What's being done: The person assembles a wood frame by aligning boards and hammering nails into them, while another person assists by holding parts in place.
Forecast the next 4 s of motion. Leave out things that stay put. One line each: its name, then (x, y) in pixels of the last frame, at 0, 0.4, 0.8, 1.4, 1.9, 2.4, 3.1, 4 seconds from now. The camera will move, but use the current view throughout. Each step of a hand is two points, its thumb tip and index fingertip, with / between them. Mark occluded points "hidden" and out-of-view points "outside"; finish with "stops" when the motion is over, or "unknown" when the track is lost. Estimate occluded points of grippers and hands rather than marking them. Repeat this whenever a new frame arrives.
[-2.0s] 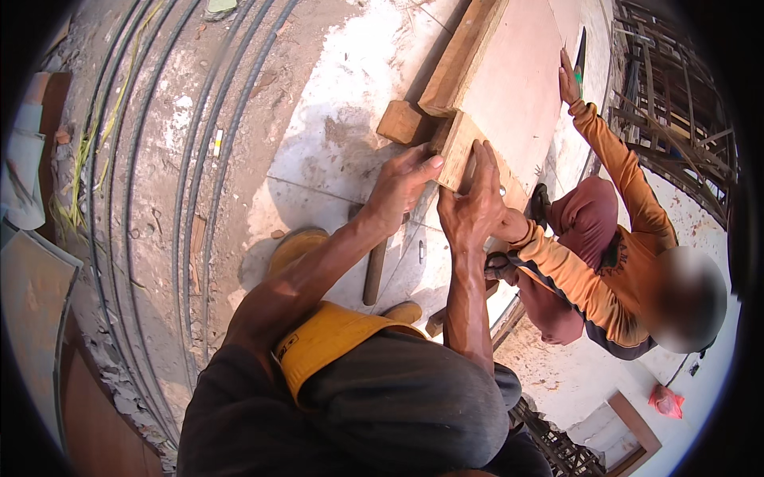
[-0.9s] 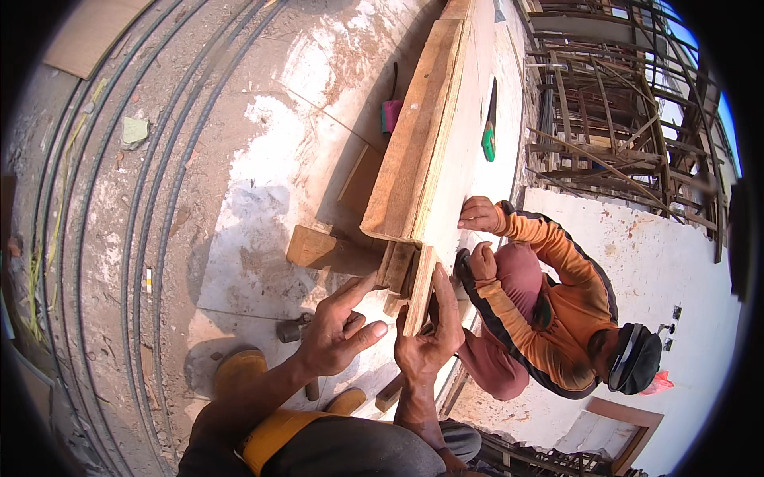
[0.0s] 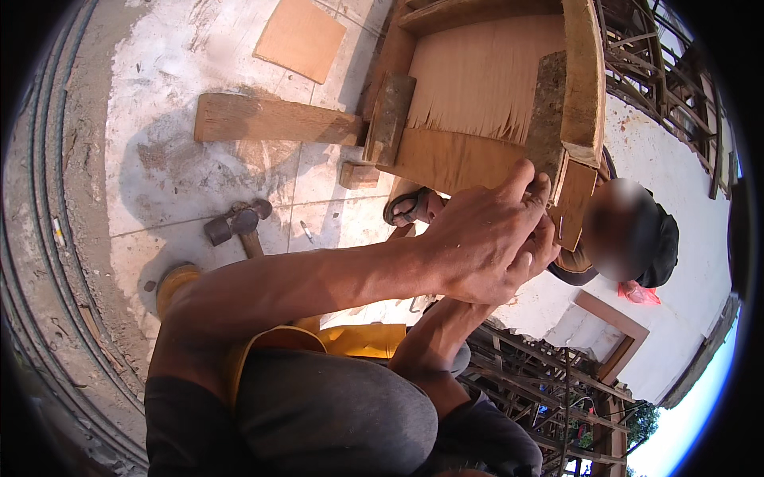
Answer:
long wooden frame with plywood panel: (477, 60) (496, 79) (537, 67) (577, 96) (552, 96) (546, 102) (541, 79) (513, 53)
left hand: (518, 256)/(530, 190) (508, 223)/(542, 184) (487, 203)/(530, 178) (575, 148)/(577, 130) (561, 98)/(558, 76) (568, 104)/(566, 83) (560, 137)/(558, 97) (588, 149)/(542, 147)
right hand: (555, 212)/(554, 192) (559, 205)/(540, 188) (538, 189)/(549, 206) (504, 198)/(521, 184) (469, 150)/(483, 133) (460, 157)/(482, 147) (483, 171)/(501, 167) (509, 183)/(523, 187)

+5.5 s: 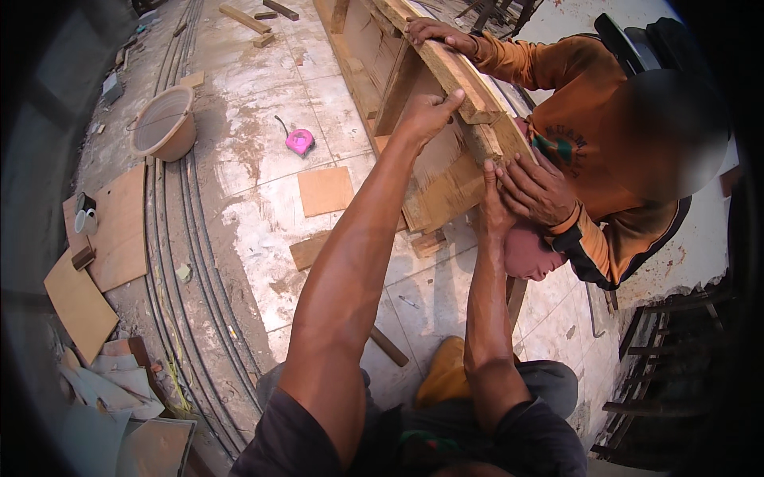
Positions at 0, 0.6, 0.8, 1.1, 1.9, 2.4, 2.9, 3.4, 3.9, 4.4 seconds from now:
long wooden frame with plywood panel: (400, 78) (389, 67) (400, 93) (395, 98) (367, 58) (404, 69) (405, 74) (393, 75) (369, 103) (357, 90)
left hand: (468, 92)/(456, 111) (453, 102)/(458, 106) (395, 111)/(401, 100) (355, 129)/(362, 115) (372, 162)/(355, 180) (423, 183)/(411, 203) (396, 188)/(370, 202) (310, 159)/(305, 169) (276, 169)/(260, 178) (247, 133)/(231, 135)
right hand: (486, 164)/(506, 157) (468, 137)/(497, 102) (466, 124)/(492, 86) (463, 122)/(487, 86) (476, 129)/(492, 106) (509, 128)/(528, 126) (510, 138)/(519, 135) (495, 163)/(483, 156) (439, 195)/(428, 194) (395, 219)/(387, 221)

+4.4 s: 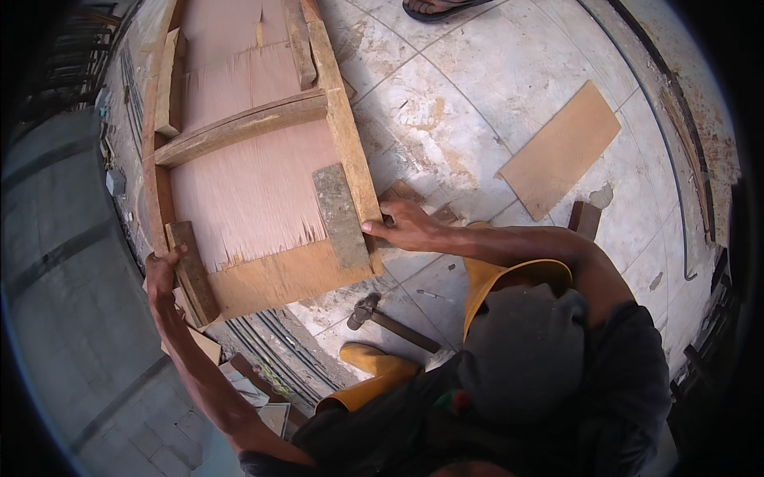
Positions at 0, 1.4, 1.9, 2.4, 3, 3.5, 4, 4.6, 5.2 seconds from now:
long wooden frame with plywood panel: (239, 101) (245, 194) (221, 165) (161, 101) (260, 149) (242, 113) (243, 131) (252, 121) (260, 109)
ball-peen hammer with wooden handle: (387, 322) (387, 322) (387, 322) (387, 322) (387, 322) (410, 335) (433, 348) (425, 272) (415, 261)
short flat wooden plank: hidden (376, 222) (384, 207) (392, 194) (360, 204) stops
left hand: (181, 247)/(178, 244) (234, 303)/(163, 296) (218, 302)/(191, 327) (215, 327)/(192, 316) (213, 326)/(195, 298) (212, 332)/(194, 304) (198, 335)/(194, 276) (295, 255)/(329, 233) (304, 244)/(330, 227)
right hand: (365, 229)/(368, 219) (393, 226)/(371, 207) (332, 252)/(296, 214) (344, 248)/(315, 215) (435, 325)/(429, 309) (395, 331)/(385, 303) (386, 350)/(385, 333) (407, 252)/(412, 247) (395, 239)/(402, 233)

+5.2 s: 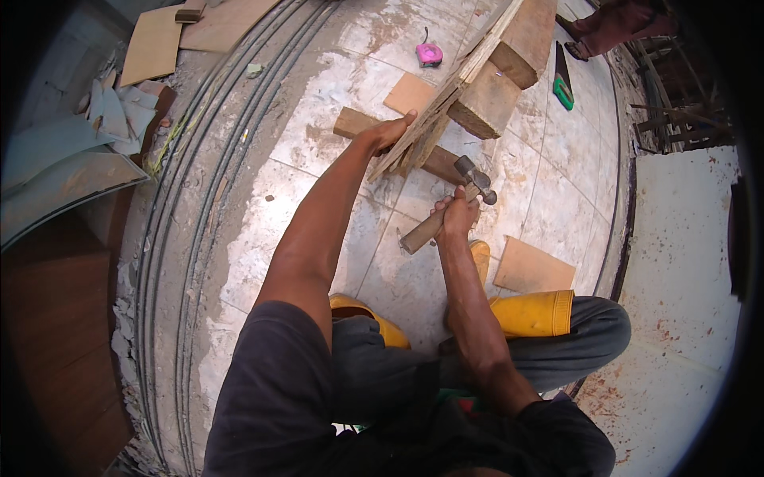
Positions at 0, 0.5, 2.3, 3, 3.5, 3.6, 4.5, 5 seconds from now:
long wooden frame with plywood panel: (495, 60) (493, 56) (505, 40) stops
ball-peen hammer with wooden handle: (454, 206) (439, 205) (376, 263) stops
plastic bucket of nails: outside outside outside outside outside outside (252, 237) (261, 224)
left hand: (417, 111)/(415, 130) (397, 109)/(391, 134) (270, 109)/(266, 109) (233, 138)/(216, 141) (230, 145)/(216, 146) (230, 145)/(215, 147) (278, 325)/(271, 310) (248, 240)/(253, 236)
right hand: (458, 184)/(460, 188) (438, 184)/(442, 187) (654, 96)/(634, 110) outside outside outside (212, 200)/(254, 198) (415, 246)/(414, 240)

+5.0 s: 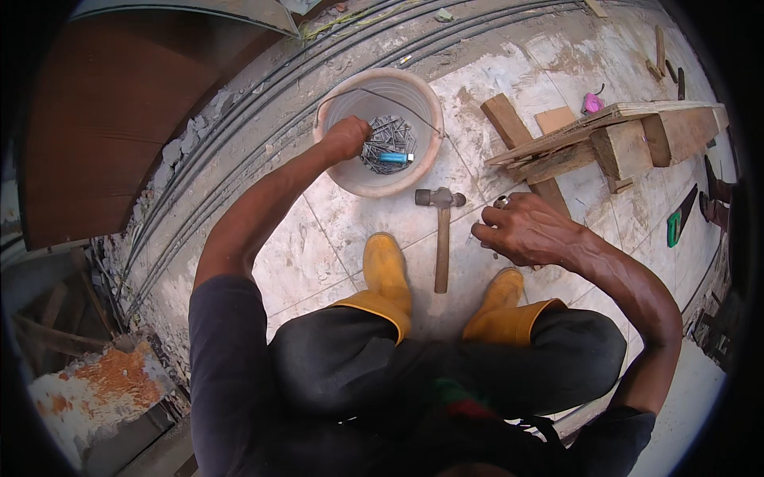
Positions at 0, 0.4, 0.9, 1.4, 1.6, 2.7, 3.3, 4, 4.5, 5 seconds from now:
ball-peen hammer with wooden handle: (443, 231) (443, 231) (443, 231) (443, 231) (443, 231) (443, 231) (453, 224) (558, 263) (573, 217) (570, 211)
steel nail: hidden hidden (391, 141) (561, 194) (561, 177) (556, 175) (558, 170) (554, 169) stops
left hand: (358, 140)/(365, 140) (384, 133)/(383, 135) (369, 141)/(370, 133) (540, 189)/(540, 183) (541, 171)/(542, 166) (539, 167)/(542, 163) (541, 170)/(544, 164) (536, 166)/(541, 160) (536, 170)/(544, 164) (539, 171)/(546, 164)
right hand: (496, 237)/(499, 231) (511, 270)/(511, 267) (490, 270)/(490, 267) (472, 266)/(474, 263) (473, 262)/(474, 259) (476, 272)/(480, 266) (455, 257)/(452, 249) (544, 293)/(555, 277) (561, 247)/(572, 235) (560, 242)/(572, 230)

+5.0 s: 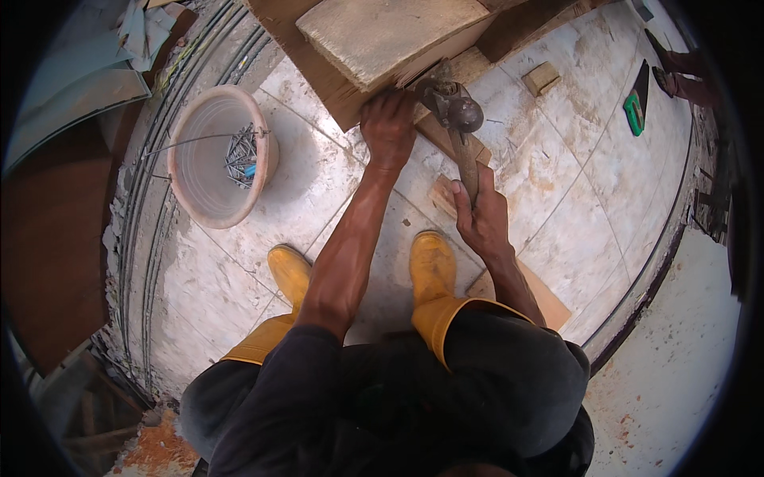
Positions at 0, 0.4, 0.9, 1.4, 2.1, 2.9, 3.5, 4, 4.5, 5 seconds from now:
long wooden frame with plywood panel: (442, 30) (442, 30) (442, 30) (442, 30) (442, 30) (442, 30) (505, 0) (475, 11) (488, 19) (476, 14)
ball-peen hammer with wooden handle: (460, 141) (454, 136) (467, 141) (479, 141) (452, 131) (480, 171) (474, 155) (447, 131) (471, 152) (469, 146)
left hand: (409, 109)/(413, 96) (409, 107)/(414, 97) (412, 105)/(412, 95) (409, 107)/(399, 94) (410, 105)/(404, 94) (304, 94)/(209, 103) (518, 33)/outside (481, 23)/outside (507, 25)/outside outside
right hand: (458, 186)/(473, 163) (457, 183)/(472, 159) (457, 186)/(470, 165) (465, 188)/(480, 166) (459, 180)/(473, 155) (467, 201)/(473, 191) (472, 187)/(480, 172) (454, 171)/(467, 159) (467, 180)/(482, 172) (468, 182)/(476, 178)

